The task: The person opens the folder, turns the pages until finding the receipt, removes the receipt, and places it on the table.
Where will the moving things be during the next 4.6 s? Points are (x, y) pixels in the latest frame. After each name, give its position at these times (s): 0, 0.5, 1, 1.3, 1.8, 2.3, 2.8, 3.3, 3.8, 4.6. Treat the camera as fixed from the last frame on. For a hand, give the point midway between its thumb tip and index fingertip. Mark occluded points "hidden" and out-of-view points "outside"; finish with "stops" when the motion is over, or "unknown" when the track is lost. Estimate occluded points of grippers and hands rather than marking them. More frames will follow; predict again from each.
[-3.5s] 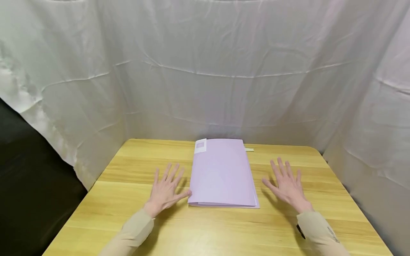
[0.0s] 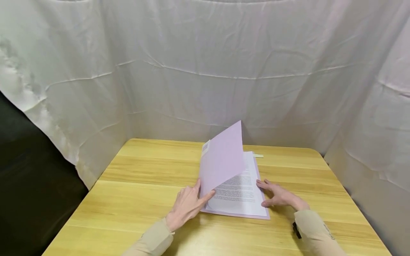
lilac folder: (227, 178) (226, 179) (224, 181) (220, 180) (213, 180) (208, 180) (205, 180) stops
left hand: (207, 185) (206, 173) (194, 165) (184, 161) (170, 160) (154, 161) (145, 166) (156, 176) (177, 178) (199, 173)
right hand: (259, 193) (259, 194) (259, 194) (259, 194) (259, 194) (259, 194) (259, 194) (259, 194) (257, 188) (250, 182)

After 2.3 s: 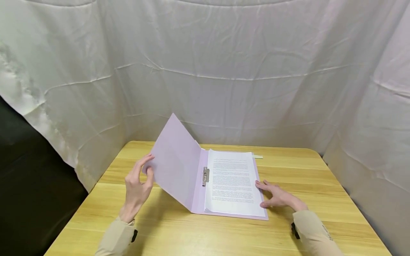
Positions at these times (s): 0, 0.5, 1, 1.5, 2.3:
left hand: (153, 162) (144, 168) (155, 178) (176, 180) (198, 175)
right hand: (258, 195) (258, 195) (258, 195) (256, 189) (249, 183)

